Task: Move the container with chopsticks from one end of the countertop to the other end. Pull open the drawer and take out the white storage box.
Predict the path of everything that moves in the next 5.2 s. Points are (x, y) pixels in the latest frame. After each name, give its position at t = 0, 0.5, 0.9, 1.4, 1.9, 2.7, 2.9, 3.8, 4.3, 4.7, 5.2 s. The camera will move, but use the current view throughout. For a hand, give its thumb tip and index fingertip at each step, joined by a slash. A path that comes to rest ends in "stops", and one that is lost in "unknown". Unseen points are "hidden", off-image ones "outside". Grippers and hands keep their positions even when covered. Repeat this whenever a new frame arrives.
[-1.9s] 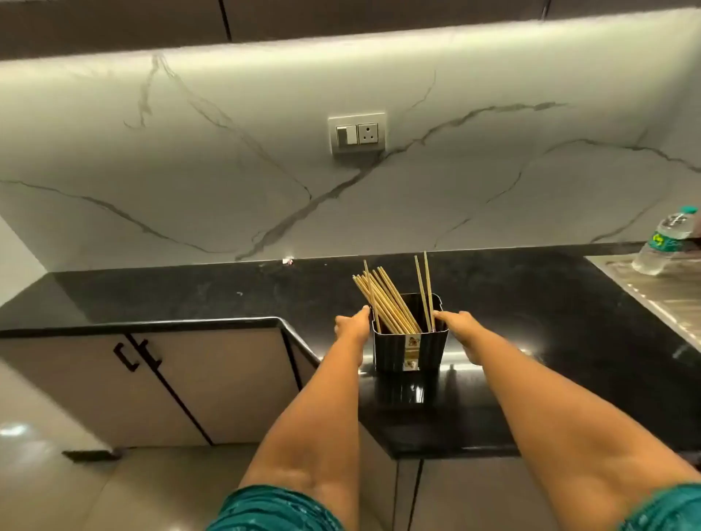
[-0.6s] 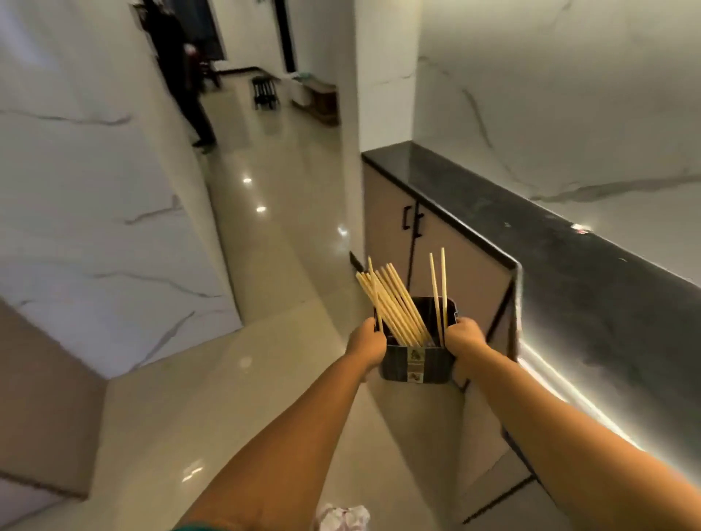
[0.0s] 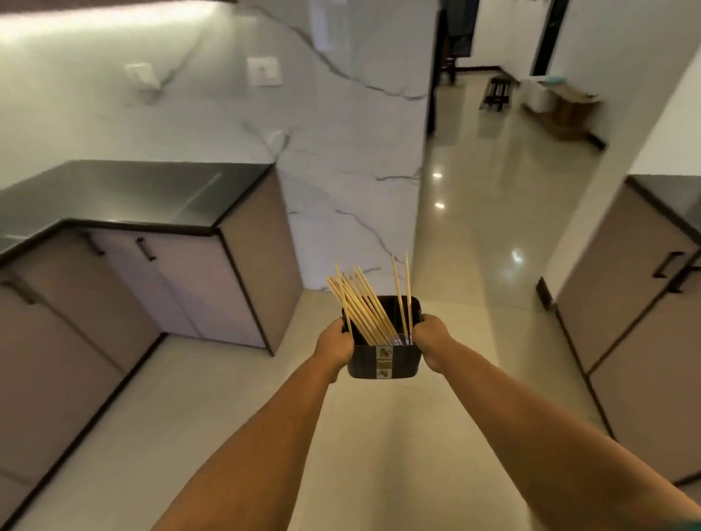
black plastic container: (383, 342) (113, 403) outside outside outside outside stops
left hand: (344, 328)/(352, 326) (46, 410)/(58, 402) outside outside outside outside outside outside outside outside outside
right hand: (397, 326)/(395, 328) (135, 372)/(125, 377) outside outside outside outside outside outside outside outside outside

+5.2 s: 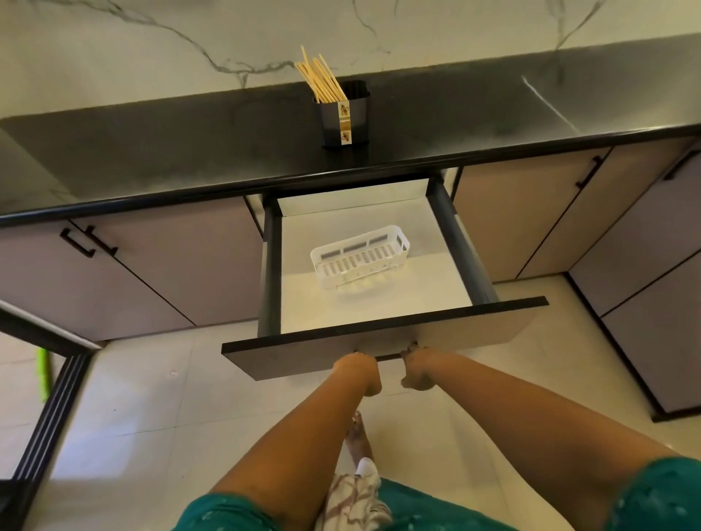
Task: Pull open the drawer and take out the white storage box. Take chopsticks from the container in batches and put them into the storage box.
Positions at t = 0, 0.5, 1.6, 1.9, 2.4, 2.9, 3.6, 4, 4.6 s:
bunch of wooden chopsticks: hidden hidden hidden hidden hidden (335, 74) (347, 103) (340, 183) (359, 259)
left hand: (374, 382)/(368, 375) (349, 226)/(349, 227) (329, 251)/(327, 257) (331, 214)/(307, 204) (320, 85)/(313, 83) (319, 97)/(311, 91) (347, 151)/(350, 154) (338, 232)/(340, 236) (315, 256)/(315, 260)
right hand: (403, 377)/(403, 356) (359, 226)/(359, 227) (400, 233)/(412, 244) (377, 183)/(388, 176) (330, 86)/(337, 83) (333, 86)/(337, 88) (343, 121)/(339, 121) (349, 206)/(346, 208) (358, 247)/(360, 252)

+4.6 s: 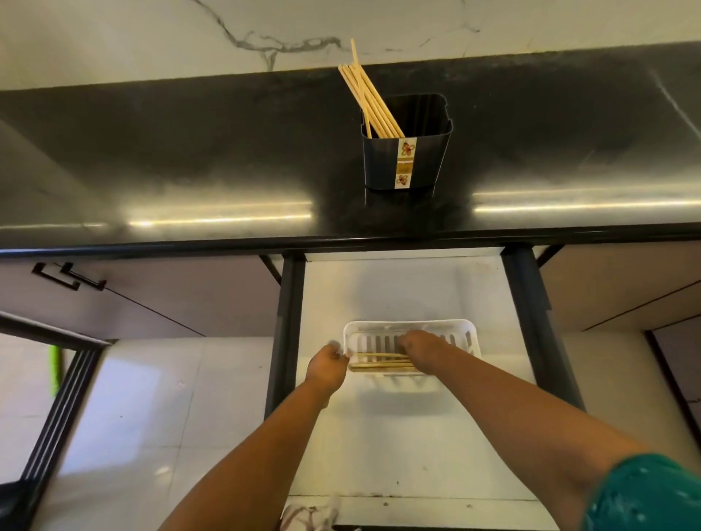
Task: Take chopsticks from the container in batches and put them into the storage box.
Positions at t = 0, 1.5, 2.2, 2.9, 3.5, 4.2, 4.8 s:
bunch of wooden chopsticks: hidden hidden (420, 26) (393, 286) (370, 306) (421, 330) (408, 340)
left hand: (343, 351)/(343, 349) (356, 121)/(353, 114) (366, 96)/(364, 91) (375, 257)/(392, 261) (371, 295)/(379, 290) (333, 320)/(335, 320) (344, 335)/(354, 342)
right hand: (402, 342)/(403, 341) (382, 125)/(384, 122) (416, 19)/(412, 20) (404, 288)/(395, 300) (431, 300)/(431, 284) (444, 332)/(435, 316) (442, 342)/(431, 325)

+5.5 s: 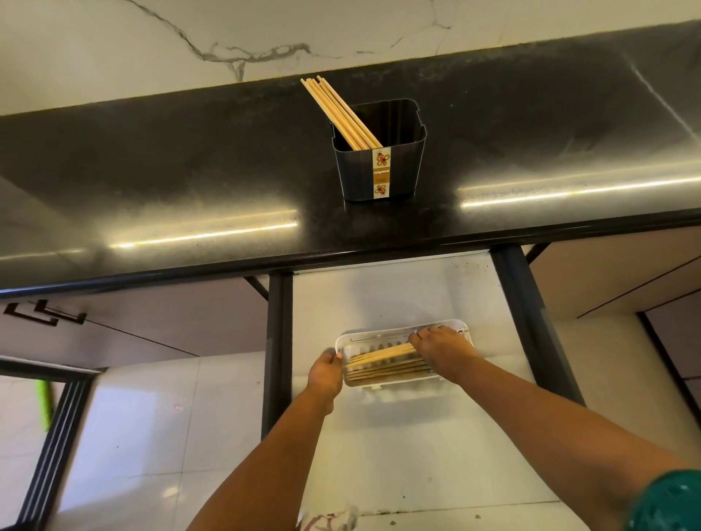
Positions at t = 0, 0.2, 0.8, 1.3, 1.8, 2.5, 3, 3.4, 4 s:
bunch of wooden chopsticks: hidden hidden hidden hidden hidden hidden (370, 83) (347, 84) (390, 320)
left hand: (336, 355)/(347, 358) (338, 354)/(347, 356) (340, 351)/(349, 358) (341, 339)/(324, 327) (344, 143)/(337, 124) (334, 138)/(338, 127) (341, 126)/(338, 119) (375, 80)/(369, 101) (375, 309)/(386, 308)
right hand: (429, 345)/(416, 333) (428, 348)/(411, 329) (433, 352)/(414, 332) (416, 321)/(405, 313) (351, 142)/(350, 135) (363, 141)/(362, 135) (365, 92)/(365, 76) (353, 98)/(354, 106) (399, 341)/(386, 303)

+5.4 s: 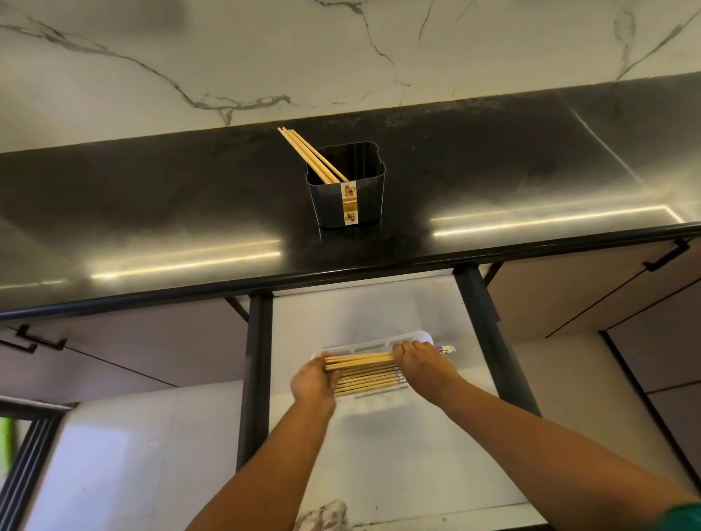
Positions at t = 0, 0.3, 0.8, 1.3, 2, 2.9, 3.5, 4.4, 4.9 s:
bunch of wooden chopsticks: (389, 356) (381, 354) (373, 357) (373, 363) hidden hidden hidden hidden hidden
left hand: (328, 357)/(332, 357) (311, 360)/(305, 354) (321, 370)/(324, 360) (320, 373)/(313, 362) (317, 369)/(311, 368) (322, 362)/(324, 357) (341, 292)/(335, 277) (304, 168)/(290, 155) (310, 172)/(294, 159)
right hand: (406, 359)/(397, 344) (400, 356)/(390, 343) (396, 359)/(390, 347) (388, 362)/(394, 351) (360, 381)/(362, 371) (377, 389)/(378, 374) (351, 293)/(354, 291) (329, 175)/(327, 170) (327, 165)/(323, 159)

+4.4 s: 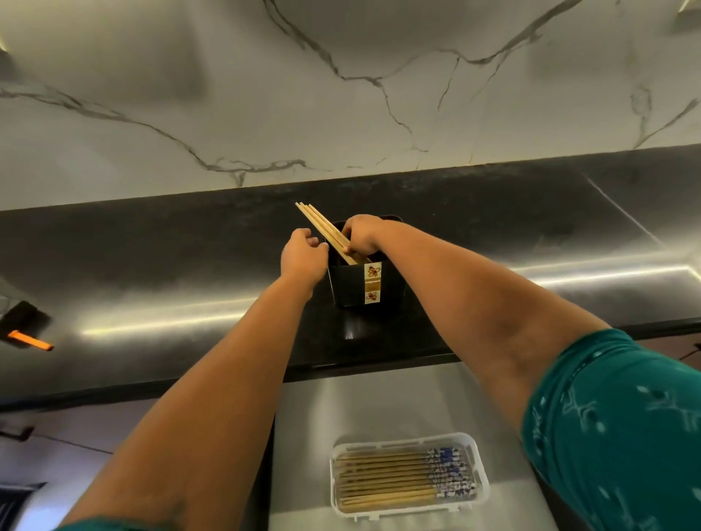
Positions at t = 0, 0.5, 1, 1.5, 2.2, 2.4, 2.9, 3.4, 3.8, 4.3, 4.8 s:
bunch of wooden chopsticks: (334, 233) (337, 227) (350, 175) (422, 359) (386, 468) (378, 465) (405, 461) (401, 485) (402, 483) hidden hidden
left hand: (322, 244)/(307, 228) (329, 248)/(310, 233) (315, 189)/(297, 184) (390, 346)/(404, 354) (377, 460)/(390, 458) (368, 458)/(381, 456) (324, 456)/(331, 454) (333, 475)/(335, 480) (327, 471)/(326, 477) (350, 360)/(321, 335) (336, 263)/(315, 247)
right hand: (348, 251)/(346, 243) (347, 240)/(343, 232) (348, 183)/(347, 170) (404, 375)/(400, 344) (459, 439)/(443, 454) (446, 466)/(443, 432) (440, 473)/(427, 446) (441, 476)/(422, 452) (437, 475)/(429, 457) (403, 366)/(404, 366) (365, 246)/(366, 241)

